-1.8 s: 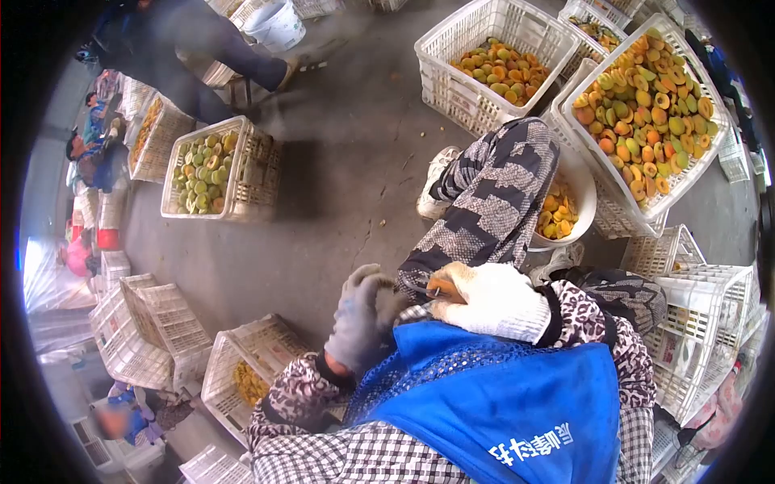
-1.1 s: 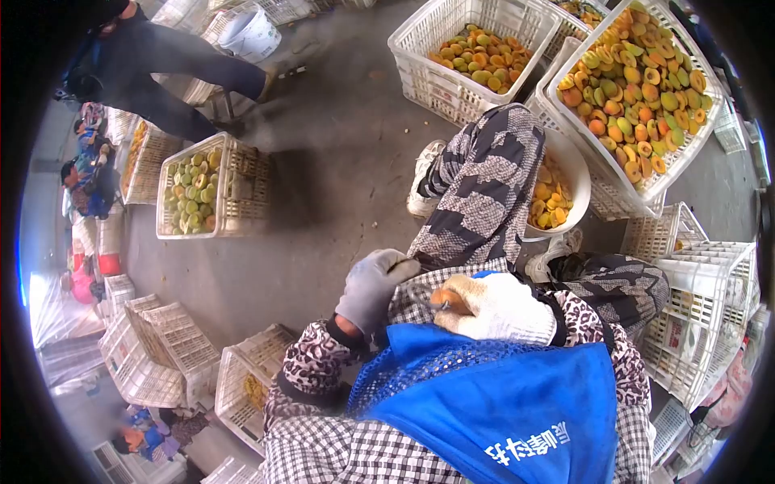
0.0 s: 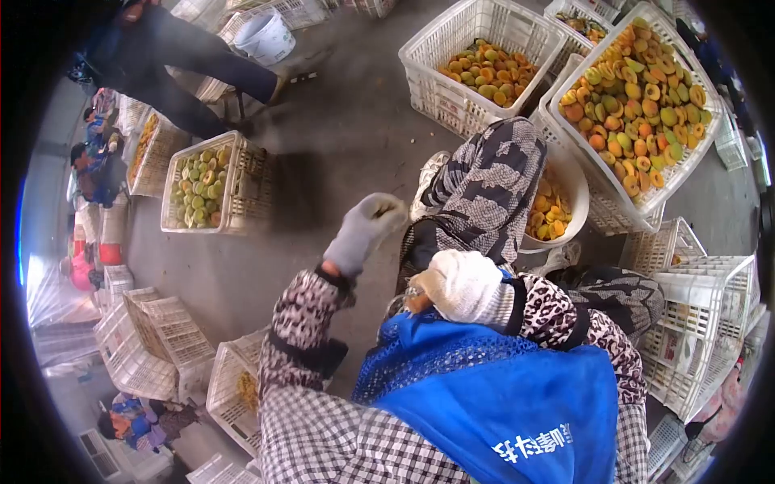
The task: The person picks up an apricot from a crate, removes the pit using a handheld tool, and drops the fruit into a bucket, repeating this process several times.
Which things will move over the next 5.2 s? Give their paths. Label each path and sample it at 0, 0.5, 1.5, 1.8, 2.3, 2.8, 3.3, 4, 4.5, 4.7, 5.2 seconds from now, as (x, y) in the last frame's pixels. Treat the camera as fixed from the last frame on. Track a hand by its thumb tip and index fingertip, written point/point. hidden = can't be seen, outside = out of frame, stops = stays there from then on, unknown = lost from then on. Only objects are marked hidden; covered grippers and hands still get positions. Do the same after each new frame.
wooden-handled pitting tool: (418, 300) (416, 316) (420, 264) (421, 260) (398, 343) (393, 340) (529, 234) (673, 178) (670, 171) (661, 168) (640, 146)
orange apricot half: hidden hidden hidden hidden hidden hidden hidden hidden hidden (621, 121) (651, 120)
left hand: (413, 227)/(409, 222) (405, 291)/(404, 279) (378, 283)/(385, 265) (386, 311)/(397, 278) (402, 275)/(408, 258) (407, 262)/(419, 241) (414, 309)/(418, 287) (574, 112)/(572, 103) (581, 124)/(571, 112) (626, 120)/(615, 120) (653, 111)/(647, 119)
right hand: (423, 300)/(423, 286) (420, 307)/(415, 296) (420, 281)/(429, 269) (417, 279)/(427, 267) (405, 354)/(396, 330) (405, 355)/(404, 333) (518, 248)/(527, 229) (671, 182)/(662, 179) (667, 177)/(660, 175) (662, 171)/(647, 172) (635, 157)/(642, 158)

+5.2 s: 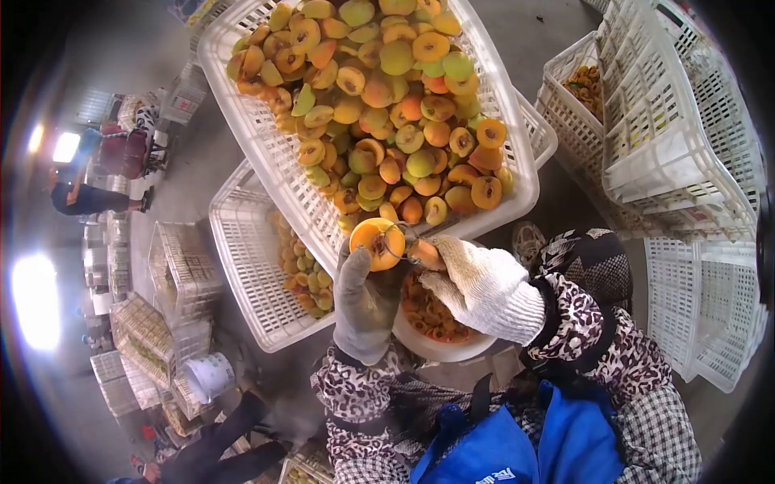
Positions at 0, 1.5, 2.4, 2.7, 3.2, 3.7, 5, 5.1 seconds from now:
wooden-handled pitting tool: (418, 252) (402, 289) (400, 296) (405, 304) (437, 329) (477, 282) (413, 296) (407, 295)
orange apricot half: (377, 243) (381, 278) (388, 280) (392, 284) (270, 295) hidden hidden hidden
orange apricot half: hidden hidden hidden hidden hidden (385, 216) (384, 286) (389, 289)
left hand: (358, 261)/(376, 222) (347, 245)/(380, 249) (365, 247)/(386, 252) (373, 252)/(388, 260) (284, 279)/(287, 270) (384, 208)/(373, 199) (341, 260)/(385, 255) (360, 267)/(402, 264)
right hand: (429, 286)/(437, 257) (417, 316)/(424, 301) (414, 324)/(419, 312) (426, 343)/(423, 342) (456, 345)/(459, 330) (490, 302)/(498, 284) (426, 320)/(429, 309) (424, 318)/(427, 311)

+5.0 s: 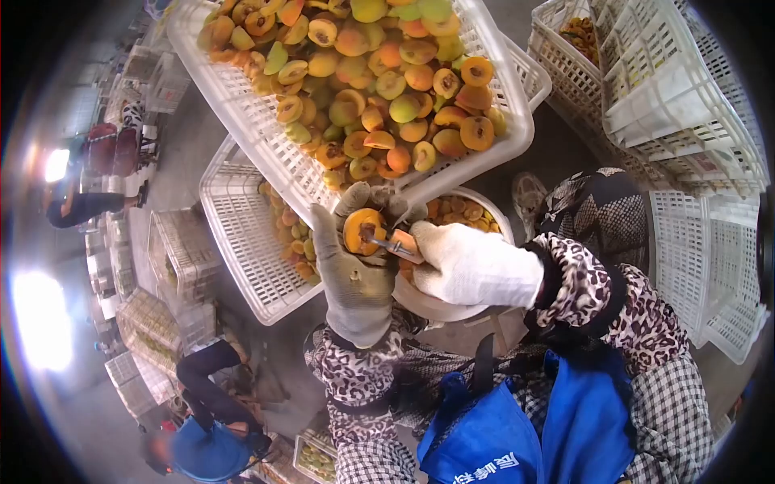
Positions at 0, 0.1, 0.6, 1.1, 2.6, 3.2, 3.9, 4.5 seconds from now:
wooden-handled pitting tool: (400, 244) (394, 244) (400, 257) (427, 281) (356, 258) (379, 255) (385, 265) (379, 286)
orange apricot half: (363, 231) (367, 233) (374, 240) (324, 248) hidden hidden hidden hidden
yellow-green apricot half: hidden hidden hidden hidden (324, 251) (357, 248) (362, 245) (348, 269)
left hand: (314, 206)/(362, 197) (332, 210)/(381, 205) (342, 211)/(386, 215) (304, 224)/(326, 222) (288, 242)/(316, 221) (371, 234)/(353, 226) (322, 214)/(355, 221) (315, 231)/(343, 252)
right hand: (415, 270)/(419, 258) (413, 268)/(417, 261) (422, 297)/(429, 303) (449, 294)/(449, 280) (369, 287)/(380, 260) (391, 276)/(398, 260) (400, 299)/(397, 303) (404, 323)/(407, 321)

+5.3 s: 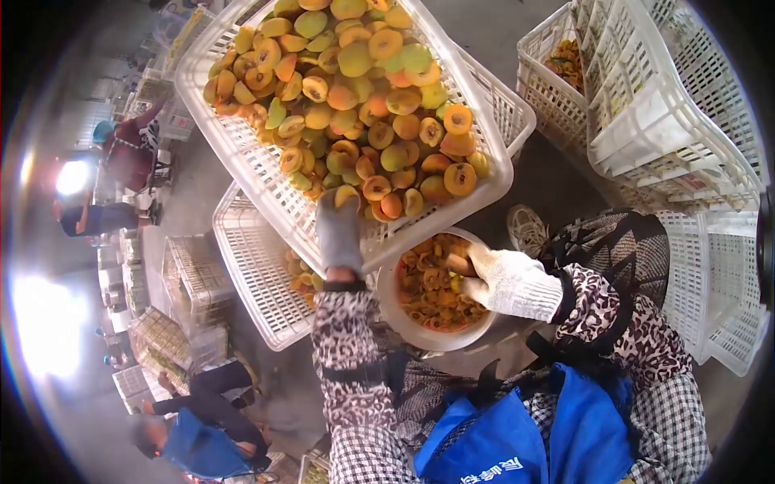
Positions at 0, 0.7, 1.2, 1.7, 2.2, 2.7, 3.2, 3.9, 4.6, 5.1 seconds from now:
wooden-handled pitting tool: (457, 261) (367, 289) (362, 309) (407, 307) (452, 263) (385, 280) (368, 289) (366, 311) (393, 294) (412, 281)
yellow-orange apricot half: (346, 197) (337, 284) (339, 293) (302, 284) hidden hidden hidden hidden hidden hidden
orange apricot half: hidden hidden hidden hidden hidden (350, 270) (342, 288) (346, 294) hidden hidden
left hand: (342, 209)/(335, 190) (294, 272)/(330, 246) (301, 271)/(343, 270) (277, 268)/(283, 268) (371, 197)/(361, 180) (355, 254)/(353, 242) (344, 272)/(338, 260) (317, 267)/(347, 278) (337, 217)/(334, 219) (348, 259)/(348, 230)
right hand: (468, 284)/(476, 265) (384, 310)/(391, 296) (376, 334)/(373, 321) (433, 318)/(432, 305) (470, 284)/(469, 271) (405, 299)/(414, 282) (390, 311)/(394, 286) (382, 341)/(382, 339) (489, 291)/(491, 278) (423, 299)/(412, 282)

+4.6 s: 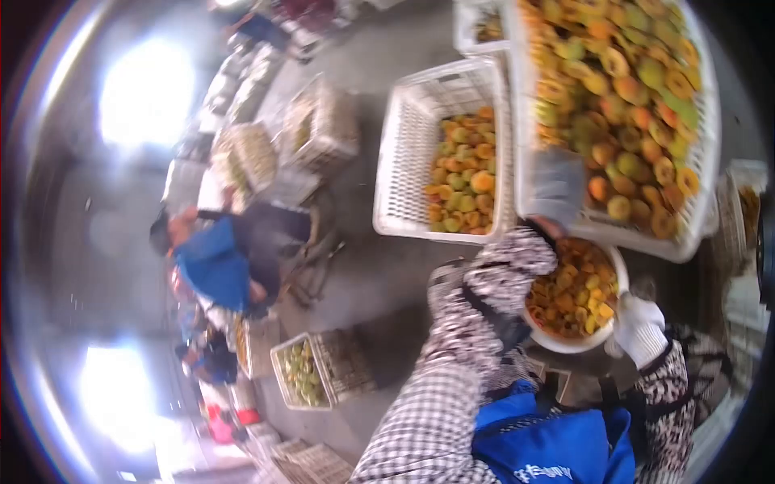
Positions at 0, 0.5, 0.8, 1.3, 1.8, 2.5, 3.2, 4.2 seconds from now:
wooden-handled pitting tool: (600, 263) (613, 265) (583, 251) (574, 243) (569, 250) (563, 255) (573, 269) (631, 248)
orange apricot half: hidden hidden (567, 207) (570, 221) (575, 226) (558, 234) (574, 243) hidden
left hand: (568, 167)/(560, 166) (573, 207)/(578, 185) (551, 182)/(576, 183) (557, 187)/(584, 204) (570, 187)/(584, 208) (552, 196)/(568, 218) (576, 201)/(588, 221) (621, 208)/(620, 195)
right hand: (618, 319)/(624, 311) (609, 285)/(613, 266) (588, 270)/(596, 265) (578, 270)/(589, 260) (567, 282)/(576, 272) (562, 286)/(561, 288) (573, 309)/(569, 313) (629, 271)/(636, 266)

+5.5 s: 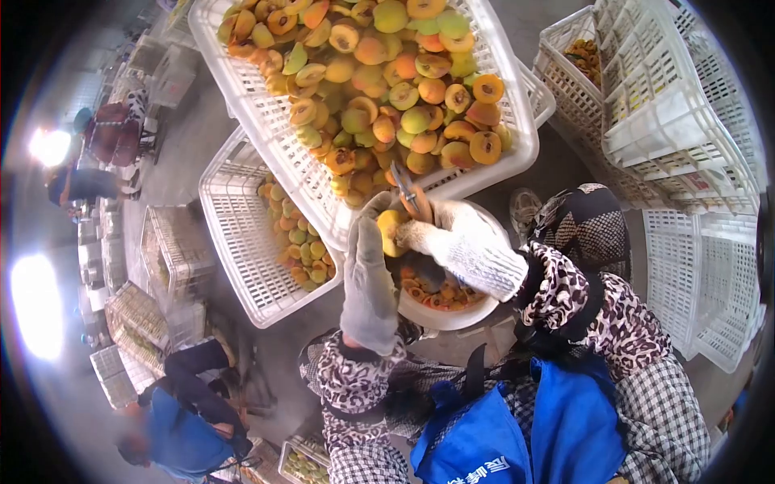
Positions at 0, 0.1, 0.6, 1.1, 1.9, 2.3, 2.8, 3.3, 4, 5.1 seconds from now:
wooden-handled pitting tool: (412, 197) (424, 178) (406, 249) (401, 269) (401, 280) (453, 273) (489, 212) (418, 239) (404, 249) (417, 296)
pale yellow apricot half: (391, 231) (383, 226) (373, 241) (373, 253) (378, 261) hidden hidden hidden hidden hidden
orange apricot half: (457, 156) (457, 156) (457, 156) (457, 156) (457, 156) (457, 156) (434, 154) (385, 225) (386, 235) (344, 258)
left hand: (375, 225)/(382, 203) (360, 225)/(370, 200) (323, 224)/(362, 206) (330, 219)/(375, 222) (342, 215)/(386, 236) (254, 206)/(256, 200) (431, 168)/(427, 149) (362, 216)/(375, 191) (378, 219)/(377, 208) (317, 229)/(339, 226)
right hand: (402, 230)/(399, 233) (413, 213)/(411, 208) (416, 273)/(425, 253) (414, 302)/(413, 301) (419, 322)/(419, 327) (454, 282)/(462, 272) (499, 233)/(507, 218) (425, 268)/(436, 251) (414, 274)/(425, 260) (445, 324)/(433, 327)

